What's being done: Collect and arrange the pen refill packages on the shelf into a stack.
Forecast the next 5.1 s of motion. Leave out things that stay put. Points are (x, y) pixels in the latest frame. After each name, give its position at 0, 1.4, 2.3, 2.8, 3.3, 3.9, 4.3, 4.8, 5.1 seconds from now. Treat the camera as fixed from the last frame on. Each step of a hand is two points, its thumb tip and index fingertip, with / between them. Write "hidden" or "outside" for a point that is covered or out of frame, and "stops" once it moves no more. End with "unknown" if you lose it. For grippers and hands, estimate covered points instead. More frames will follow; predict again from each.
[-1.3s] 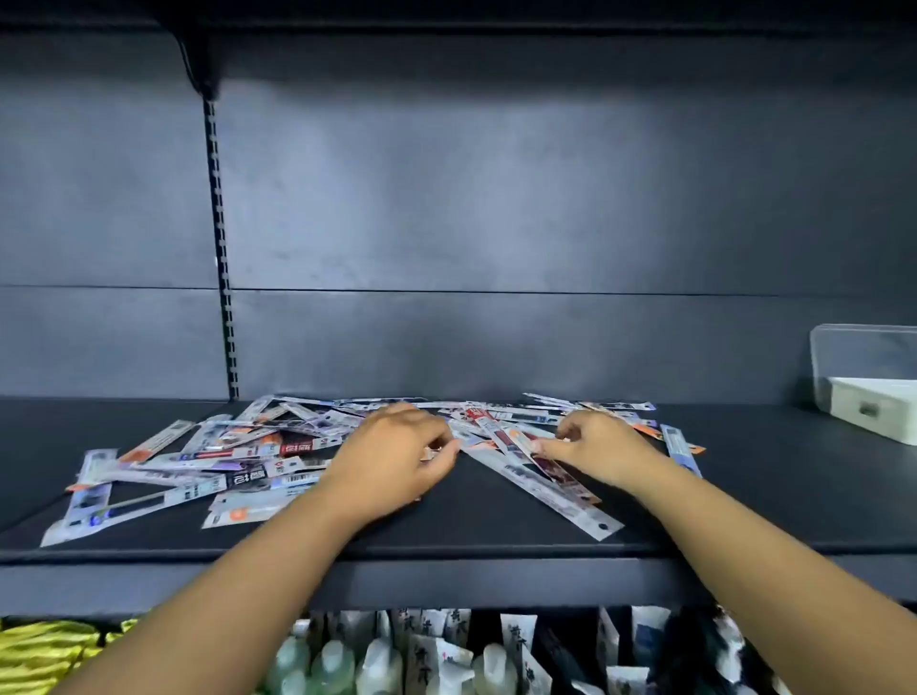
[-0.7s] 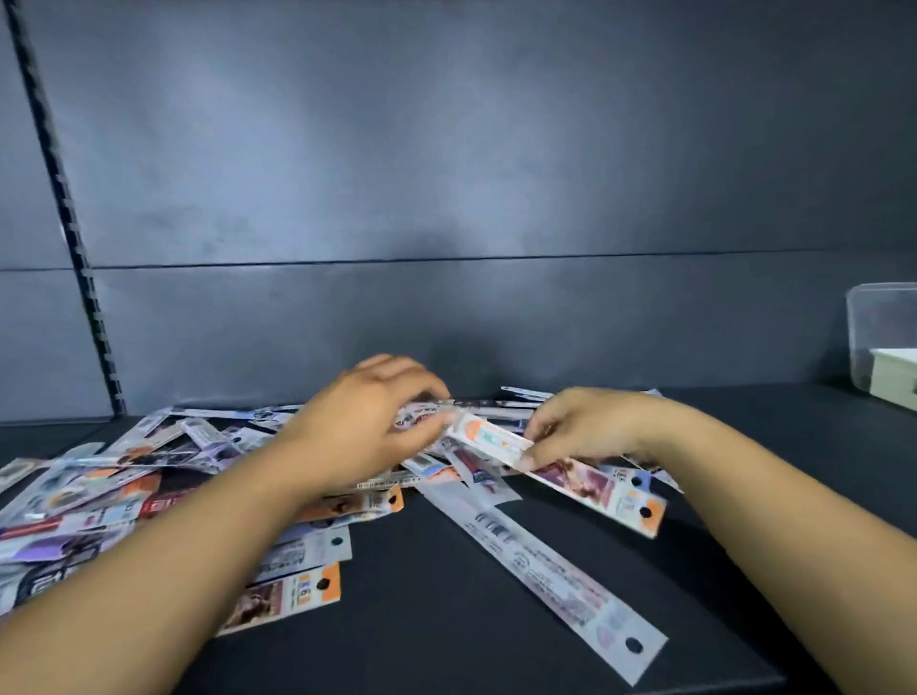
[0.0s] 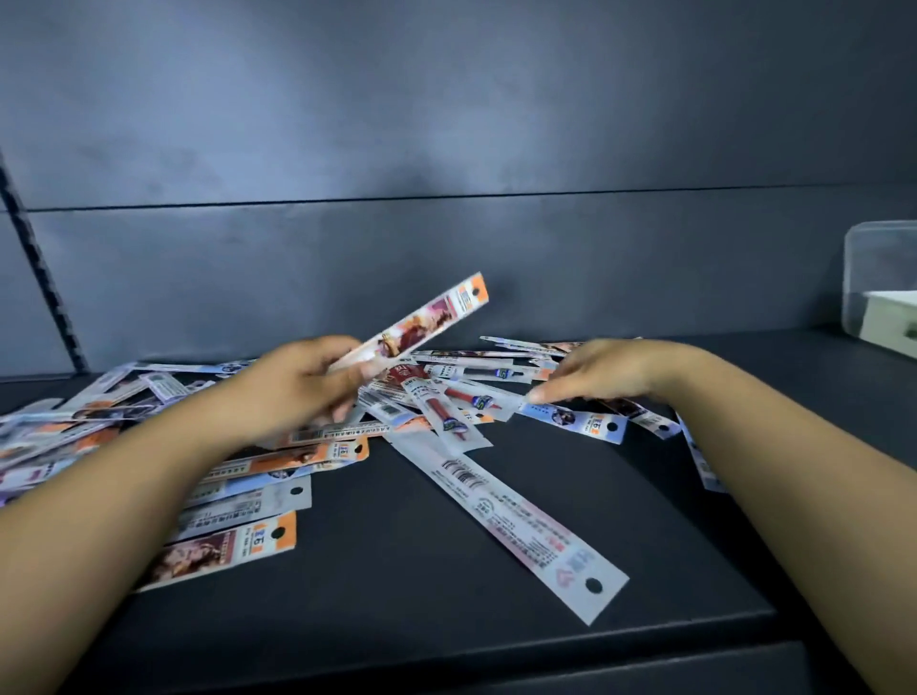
orange illustrated refill package: (401, 338) (309, 279) (296, 180) (291, 180) (266, 198) (237, 218) (219, 231) (260, 238) (228, 215)
blue illustrated refill package: (559, 417) (316, 310) hidden hidden hidden hidden hidden hidden hidden
pair of red and white refill packages: (444, 401) (444, 401) (352, 321) (326, 320) (338, 354) (313, 353) (275, 311) (312, 312) (287, 301)
red and white refill package: (509, 519) (509, 519) (509, 519) (504, 525) (433, 386) (437, 242) (394, 314) (327, 306) (288, 291)
left hand: (385, 365)/(374, 384) (330, 330)/(344, 350) (365, 307)/(393, 324) (370, 345)/(363, 335) (378, 323)/(403, 342) (357, 312)/(368, 328) (315, 279)/(313, 306) (363, 310)/(381, 317) (339, 305)/(349, 301)
right hand: (521, 395)/(544, 405) (408, 365)/(450, 366) (328, 348)/(335, 356) (398, 488)/(449, 470) (412, 308)/(441, 336) (480, 206)/(443, 248) (399, 321)/(385, 338) (338, 360)/(355, 386) (367, 373)/(387, 392)

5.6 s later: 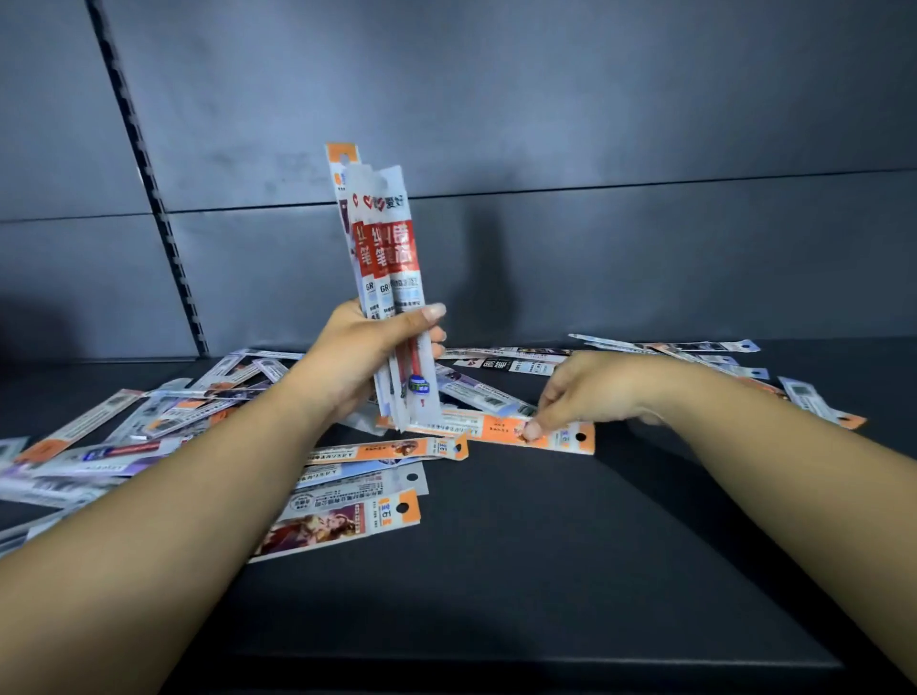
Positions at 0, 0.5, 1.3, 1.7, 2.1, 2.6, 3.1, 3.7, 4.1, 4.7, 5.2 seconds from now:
pair of red and white refill packages: (375, 301) (386, 303) (386, 301) (377, 303) (375, 305) (379, 315) (394, 316) (384, 305) (376, 289) (536, 303) (675, 326)
orange barcode refill package: (494, 428) (589, 315) (414, 306) (396, 314) (396, 314) (393, 322) (430, 346) (416, 337) (407, 331) (581, 368) (695, 399)
blue illustrated refill package: hidden hidden (501, 379) (501, 379) (465, 389) (513, 353) (440, 313) (420, 294) (406, 282) (604, 261) hidden
purple illustrated refill package: (480, 394) (480, 394) (480, 394) (480, 394) (480, 394) (480, 394) (489, 361) (497, 329) (429, 284) (606, 303) (754, 329)
blue illustrated refill package: (808, 400) (808, 400) (808, 400) (808, 400) (808, 400) (808, 400) (808, 400) (808, 400) (808, 400) (808, 400) (908, 449)
left hand: (441, 308)/(432, 310) (449, 300)/(426, 313) (464, 332)/(445, 314) (437, 317)/(420, 318) (432, 315)/(416, 314) (436, 318)/(414, 319) (459, 313)/(482, 323) (445, 311)/(432, 315) (430, 274)/(468, 283) (615, 320)/(623, 311) (777, 327)/(735, 337)
right hand: (516, 431)/(531, 429) (615, 270)/(625, 259) (492, 273)/(493, 293) (480, 390)/(491, 394) (479, 391)/(526, 396) (515, 363)/(529, 368) (445, 345)/(457, 352) (507, 352)/(533, 371) (439, 331)/(456, 368) (702, 362)/(771, 411) (776, 404)/(836, 403)

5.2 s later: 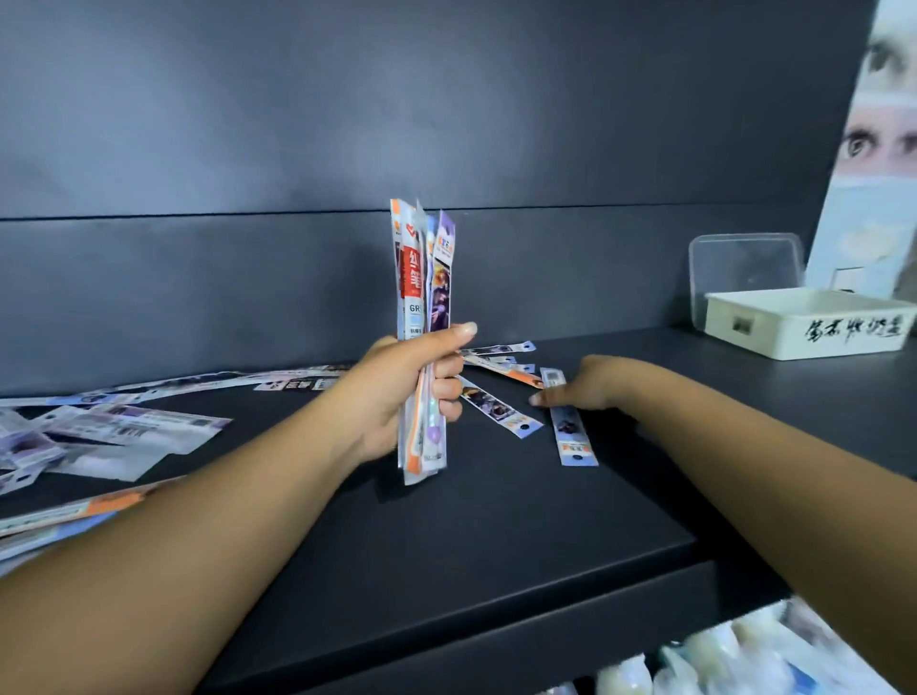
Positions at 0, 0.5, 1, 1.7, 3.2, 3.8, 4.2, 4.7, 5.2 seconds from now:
pair of red and white refill packages: (413, 337) (410, 347) (418, 346) (284, 306) (341, 320) (261, 311) (306, 313) (319, 319) (329, 337)
orange barcode refill package: (352, 407) (411, 433) (445, 416) hidden hidden hidden hidden hidden hidden
purple illustrated refill package: (440, 337) (442, 357) (449, 351) (325, 299) hidden hidden hidden hidden hidden
blue illustrated refill package: (567, 418) (595, 394) (548, 326) (501, 278) (396, 334) hidden hidden hidden hidden
orange barcode refill package: (504, 370) (504, 370) (504, 370) (504, 370) (539, 381) (480, 360) (484, 418) (499, 407) (528, 390)
blue illustrated refill package: hidden hidden hidden hidden (466, 378) (397, 337) (417, 390) (478, 395) (516, 396)
blue illustrated refill package: (491, 407) (491, 407) (491, 407) (491, 407) (491, 407) (491, 407) (491, 407) (510, 414) (528, 421)
left hand: (486, 333)/(460, 343) (485, 400)/(466, 382) (485, 373)/(490, 379) (354, 282)/(358, 291) (399, 359)/(394, 336) (335, 307)/(339, 306) (394, 328)/(397, 320) (399, 339)/(398, 336) (398, 357)/(398, 355)
right hand: (527, 394)/(575, 387) (523, 374)/(552, 360) (510, 275)/(535, 295) (498, 310)/(505, 317) (484, 394)/(508, 380) (425, 354)/(423, 363) (395, 368)/(392, 390) (402, 355)/(407, 404) (462, 392)/(494, 385)

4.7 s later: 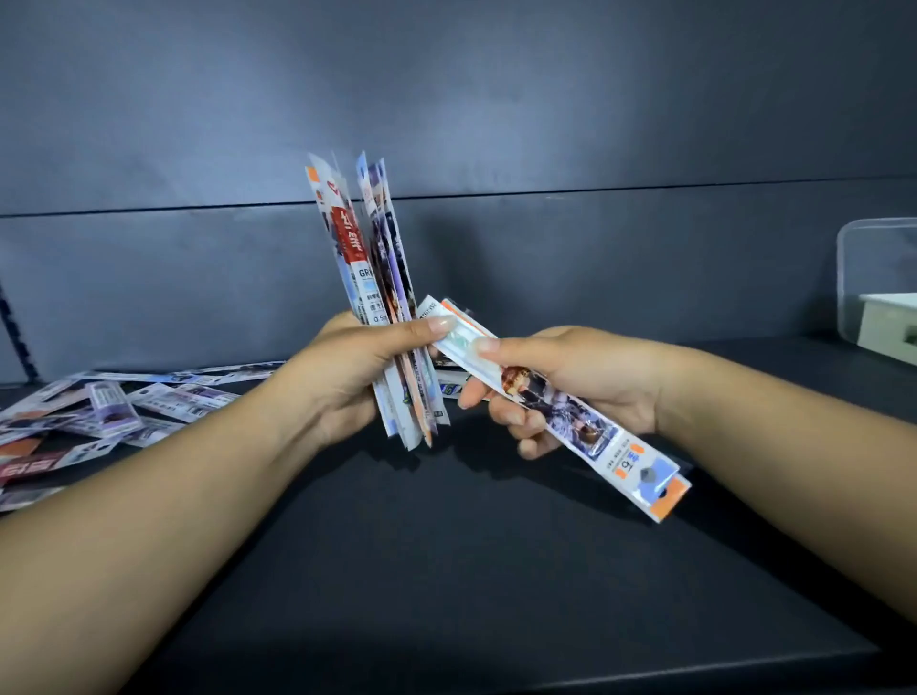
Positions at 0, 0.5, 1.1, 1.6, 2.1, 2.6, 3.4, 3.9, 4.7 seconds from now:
pair of red and white refill packages: (370, 304) (383, 326) (379, 317) (382, 307) (295, 257) (408, 336) (472, 324) (791, 293) (822, 382)
orange barcode refill package: (573, 418) (612, 401) (598, 344) (535, 432) (527, 321) (442, 396) hidden hidden hidden
blue illustrated refill package: (547, 401) (597, 407) (602, 357) (505, 417) (535, 355) (474, 412) hidden hidden hidden
blue illustrated refill package: (601, 429) (612, 439) (564, 350) (498, 432) (527, 392) (491, 424) hidden hidden hidden
left hand: (456, 329)/(457, 328) (454, 351)/(457, 349) (453, 333)/(455, 345) (483, 348)/(468, 326) (357, 247)/(388, 254) (476, 390)/(531, 393) (532, 406)/(531, 383) (873, 344)/(820, 335) (823, 342)/(769, 346)
right hand: (458, 348)/(461, 406) (530, 397)/(570, 393) (532, 312)/(538, 325) (449, 381)/(458, 427) (652, 373)/(654, 370) (517, 317)/(517, 312) (406, 351)/(417, 352) (718, 261)/(732, 260) (782, 327)/(807, 359)

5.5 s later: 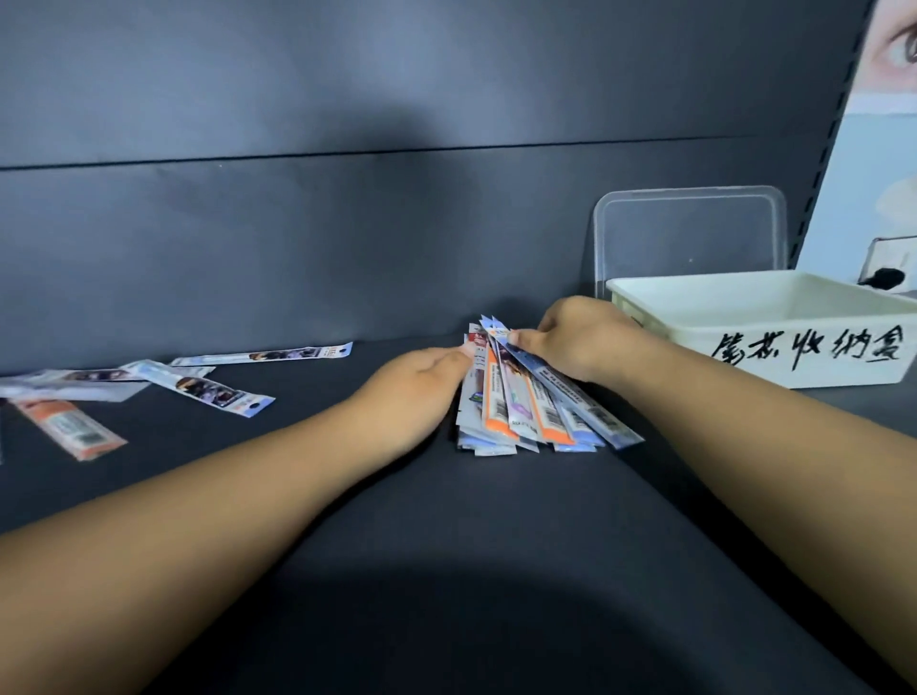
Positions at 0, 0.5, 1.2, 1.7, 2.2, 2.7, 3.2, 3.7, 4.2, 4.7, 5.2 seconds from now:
pair of red and white refill packages: (494, 394) (461, 416) hidden hidden hidden hidden hidden hidden hidden hidden hidden
blue illustrated refill package: (262, 355) (263, 356) (350, 372) (128, 375) (33, 393) (15, 337) outside outside outside outside outside
blue illustrated refill package: (198, 388) (198, 388) (198, 388) (198, 388) (198, 388) (196, 393) (74, 433) (83, 370) outside outside outside
orange barcode refill package: (69, 426) (69, 426) (69, 426) (69, 426) (69, 426) (69, 426) (69, 426) (69, 426) (69, 426) (81, 436) outside
left hand: (473, 333)/(493, 349) (88, 357)/(122, 405) (8, 409)/(79, 388) outside outside outside outside outside outside outside outside
right hand: (502, 326)/(536, 348) (228, 329)/(281, 350) (241, 379)/(271, 374) outside outside (132, 398)/(228, 382) (26, 442)/(98, 416) (54, 406)/(73, 405) outside (36, 432)/(132, 414) outside/(4, 393)

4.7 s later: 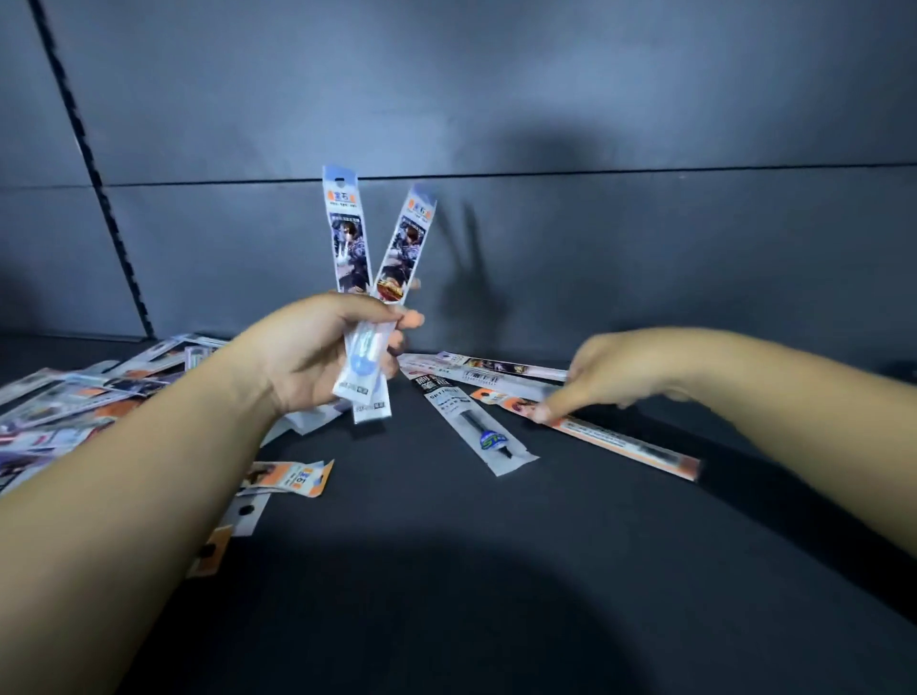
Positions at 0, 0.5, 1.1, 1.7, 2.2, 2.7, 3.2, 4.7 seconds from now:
blue illustrated refill package: (354, 287) (305, 258) (281, 257) (288, 270) (283, 259) (322, 275) (378, 316) outside
blue illustrated refill package: (387, 294) (331, 258) (311, 255) (314, 269) (312, 265) (348, 279) (399, 319) outside
orange barcode refill package: (587, 433) (528, 381) (496, 440) (497, 379) (479, 240) (480, 282) (448, 267) outside
black and white refill package: (473, 420) (473, 420) (515, 448) (500, 390) (474, 269) (485, 242) (473, 275) outside
white translucent refill package: (487, 380) (487, 380) (487, 380) (548, 394) (503, 214) (520, 243) (464, 283) outside
left hand: (406, 322)/(438, 313) (375, 245)/(375, 278) (349, 236)/(350, 265) (354, 253)/(354, 279) (359, 237)/(372, 265) (395, 248)/(415, 274) (440, 267)/(477, 295) outside
right hand: (528, 418)/(570, 411) (490, 373)/(511, 378) (460, 455)/(489, 421) (468, 395)/(480, 381) (448, 251)/(452, 219) (452, 266)/(454, 267) (437, 243)/(428, 256) outside

